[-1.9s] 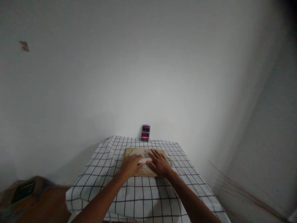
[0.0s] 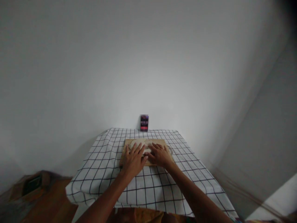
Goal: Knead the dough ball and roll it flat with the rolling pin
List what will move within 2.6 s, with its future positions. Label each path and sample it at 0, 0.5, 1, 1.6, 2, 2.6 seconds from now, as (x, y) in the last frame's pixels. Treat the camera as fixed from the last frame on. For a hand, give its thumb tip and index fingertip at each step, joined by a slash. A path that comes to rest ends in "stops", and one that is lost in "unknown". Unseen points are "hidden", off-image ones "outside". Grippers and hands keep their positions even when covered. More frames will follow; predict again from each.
white rolling pin: (146, 151) (145, 145) (145, 142) (146, 149) (145, 154) (143, 146)
left hand: (147, 157)/(147, 146) (144, 145)/(144, 143) (142, 140)/(140, 143) (144, 145)/(143, 145) (141, 148)/(142, 145) (138, 140)/(137, 142)
right hand: (147, 153)/(148, 146) (147, 146)/(145, 143) (147, 140)/(147, 140) (148, 146)/(148, 146) (149, 147)/(149, 148) unknown

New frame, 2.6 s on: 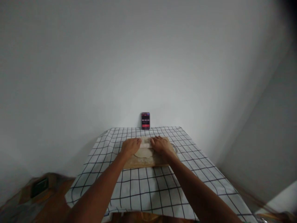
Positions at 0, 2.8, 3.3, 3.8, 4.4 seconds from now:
left hand: (140, 140)/(138, 141) (141, 133)/(137, 138) (140, 133)/(137, 138) (139, 142)/(140, 139) (141, 145)/(141, 143)

